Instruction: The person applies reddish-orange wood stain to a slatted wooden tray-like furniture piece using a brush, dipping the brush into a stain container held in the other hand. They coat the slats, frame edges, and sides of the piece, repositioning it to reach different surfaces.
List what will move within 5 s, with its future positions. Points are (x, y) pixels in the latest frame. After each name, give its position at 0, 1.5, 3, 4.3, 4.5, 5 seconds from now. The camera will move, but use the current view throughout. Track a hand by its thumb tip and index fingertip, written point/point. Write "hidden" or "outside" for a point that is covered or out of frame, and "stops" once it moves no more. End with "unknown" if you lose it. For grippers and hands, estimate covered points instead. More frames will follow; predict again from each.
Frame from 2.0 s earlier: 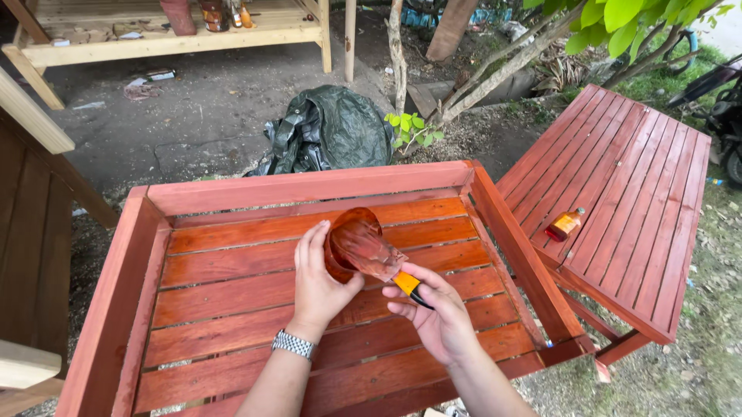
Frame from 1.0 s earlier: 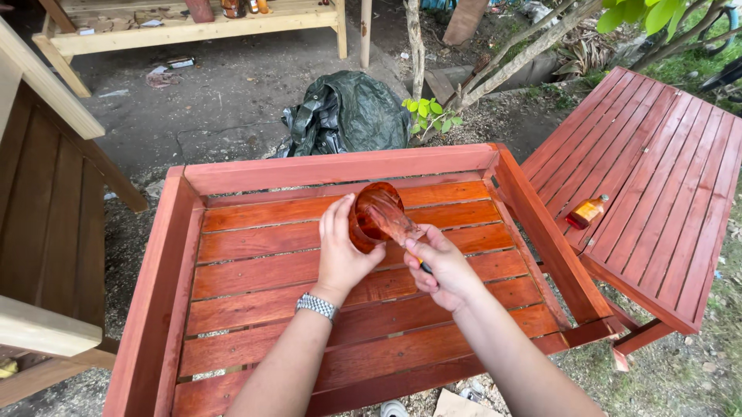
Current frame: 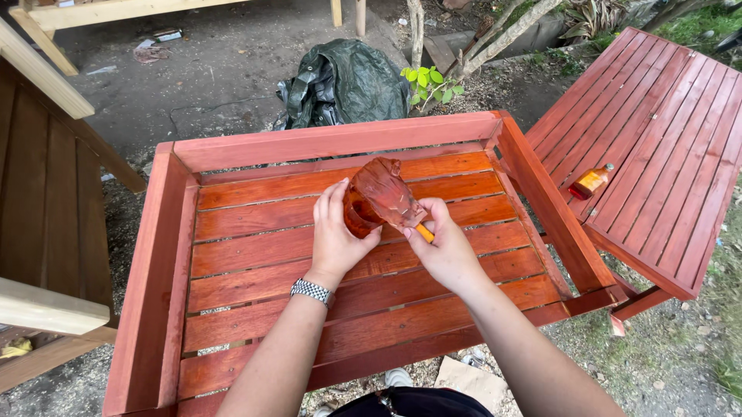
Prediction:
orange-stained plastic cup: (361, 211) (378, 192) (379, 196) (354, 197) (343, 195) (333, 195)
cloth-wrapped brush with yellow and black handle: (402, 211) (430, 199) (506, 157) (393, 188) (423, 167) (462, 164)
left hand: (377, 230)/(346, 180) (396, 216)/(361, 171) (395, 223)/(360, 181) (373, 223)/(331, 182) (363, 221)/(321, 182) (355, 220)/(311, 182)
right hand: (407, 229)/(415, 207) (434, 222)/(436, 203) (498, 179)/(515, 165) (403, 207)/(408, 184) (430, 186)/(433, 170) (453, 184)/(464, 171)

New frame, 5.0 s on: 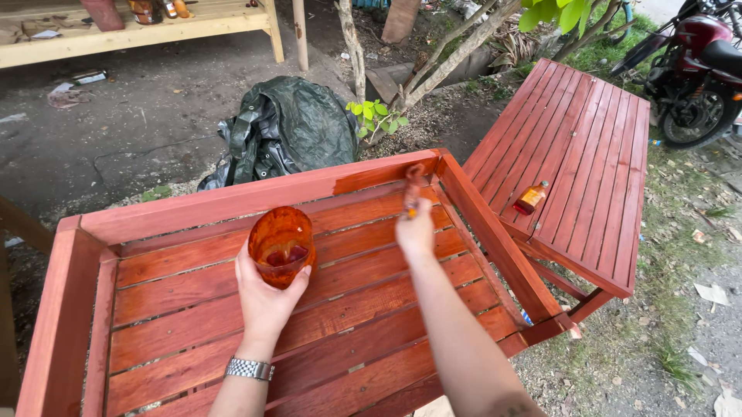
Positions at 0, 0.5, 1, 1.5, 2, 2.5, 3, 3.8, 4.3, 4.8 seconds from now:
orange-stained plastic cup: (282, 246) (270, 244) (283, 243) (291, 239) (282, 244) (316, 240) (359, 252) (377, 251) (391, 256) (338, 246)
cloth-wrapped brush with yellow and black handle: (413, 195) (432, 196) (423, 194) (427, 209) (441, 199) (479, 252) (537, 345) (481, 254) (526, 347) (447, 269)
left hand: (307, 270)/(256, 234) (296, 268)/(243, 234) (307, 268)/(258, 232) (316, 264)/(267, 228) (306, 270)/(256, 232) (336, 270)/(295, 223) (373, 280)/(338, 229) (387, 280)/(360, 228) (399, 286)/(374, 232) (353, 274)/(315, 225)
right hand: (406, 215)/(415, 201) (422, 213)/(428, 203) (417, 215)/(424, 207) (425, 233)/(436, 220) (435, 223)/(449, 207) (470, 278)/(485, 262) (514, 369)/(537, 356) (476, 274)/(490, 263) (502, 371)/(521, 359) (442, 299)/(466, 275)

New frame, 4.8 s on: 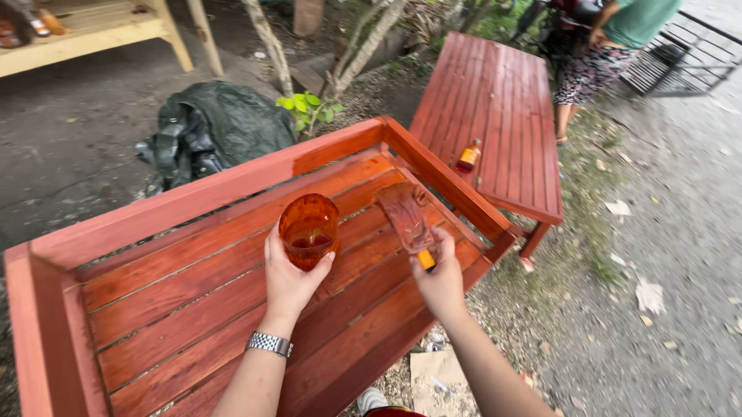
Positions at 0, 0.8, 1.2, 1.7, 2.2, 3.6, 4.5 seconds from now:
orange-stained plastic cup: (308, 231) (244, 246) (226, 241) (218, 247) (199, 257) (112, 283) (127, 243)
cloth-wrapped brush with yellow and black handle: (413, 229) (334, 178) (318, 190) (317, 194) (307, 193) (285, 186) (261, 204)
left hand: (329, 253)/(281, 216) (274, 263)/(214, 239) (261, 256)/(194, 237) (254, 262)/(183, 245) (237, 271)/(162, 259) (163, 286)/(65, 291) (181, 255)/(67, 244)
right hand: (415, 258)/(431, 231) (333, 207)/(337, 176) (335, 214)/(325, 191) (313, 221)/(314, 197) (326, 216)/(318, 190) (299, 204)/(296, 182) (274, 225)/(270, 201)

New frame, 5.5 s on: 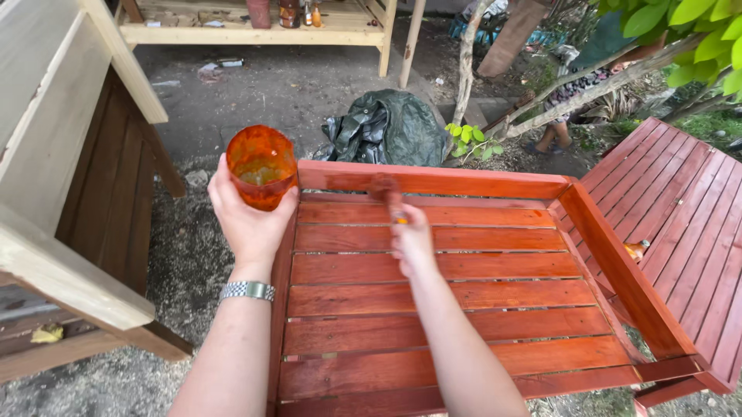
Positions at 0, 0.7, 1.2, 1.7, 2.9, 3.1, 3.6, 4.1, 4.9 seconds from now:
orange-stained plastic cup: (262, 167) (308, 176) (306, 186) (201, 217) (238, 220) (244, 212) (256, 211) stops
cloth-wrapped brush with yellow and black handle: (393, 203) (355, 209) (404, 203) (394, 202) (363, 211) (330, 206) (335, 191) (325, 204) (353, 199)
left hand: (292, 191)/(222, 154) (325, 205)/(280, 153) (320, 211)/(284, 159) (230, 239)/(186, 200) (263, 243)/(209, 208) (275, 233)/(208, 202) (284, 230)/(218, 206) (285, 230)/(219, 203) (287, 228)/(223, 201)
right hand: (396, 228)/(401, 205) (356, 228)/(361, 204) (403, 225)/(409, 209) (386, 214)/(393, 207) (368, 244)/(372, 207) (345, 246)/(347, 211) (350, 226)/(352, 189) (340, 243)/(337, 209) (367, 237)/(368, 203)

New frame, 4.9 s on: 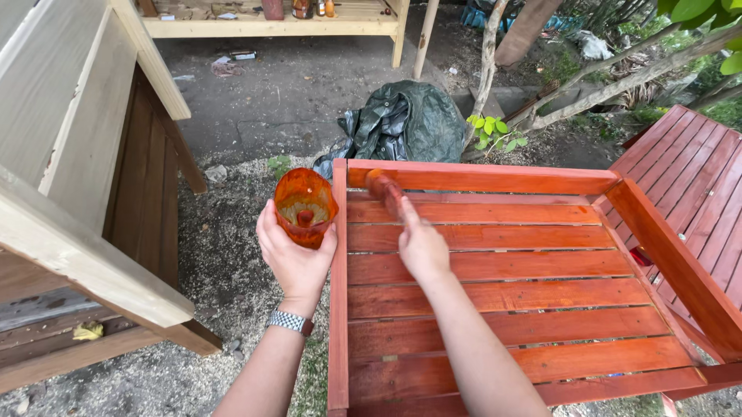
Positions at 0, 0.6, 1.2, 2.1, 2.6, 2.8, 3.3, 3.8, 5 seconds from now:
cloth-wrapped brush with yellow and black handle: (390, 196) (361, 205) (376, 215) (398, 189) (507, 204) (435, 190) (438, 204) (493, 205) (422, 198)
right hand: (404, 234)/(404, 199) (374, 243)/(373, 207) (392, 239)/(385, 210) (414, 219)/(410, 189) (500, 229)/(518, 216) (425, 226)/(444, 199) (447, 226)/(453, 205) (486, 226)/(499, 214) (416, 226)/(424, 202)

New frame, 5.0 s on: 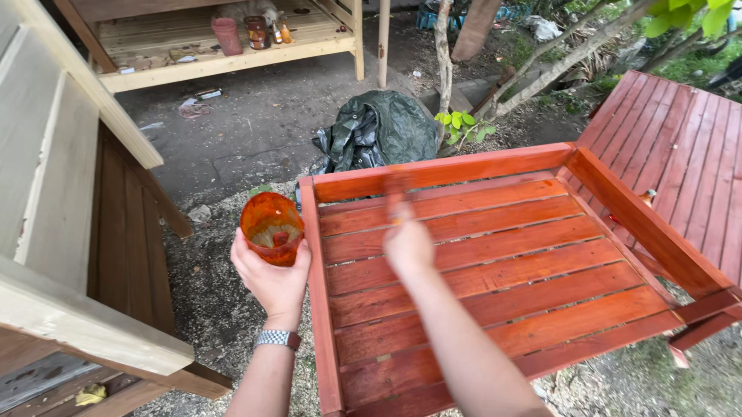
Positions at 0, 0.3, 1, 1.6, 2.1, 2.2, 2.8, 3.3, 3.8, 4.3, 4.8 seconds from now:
orange-stained plastic cup: (272, 227) (271, 229) (268, 228) (261, 236) (272, 237) (267, 233) (260, 230) (258, 237) stops
cloth-wrapped brush with yellow and black handle: (397, 200) (377, 206) (395, 202) (392, 177) (364, 164) (380, 160) (361, 151) (335, 144) (327, 159) (340, 159) (338, 195)
left hand: (304, 244)/(237, 229) (303, 243)/(236, 229) (301, 242)/(234, 227) (291, 251)/(225, 233) (298, 256)/(240, 231) (295, 251)/(238, 226) (289, 246)/(227, 227) (291, 252)/(225, 235) stops
right hand: (396, 229)/(400, 204) (392, 228)/(391, 207) (398, 227)/(404, 204) (416, 152)/(421, 147) (386, 142)/(388, 142) (401, 137)/(407, 133) (360, 126)/(365, 120) (349, 127)/(354, 124) (346, 131)/(352, 126) (356, 133)/(364, 131) (336, 186)/(354, 189)

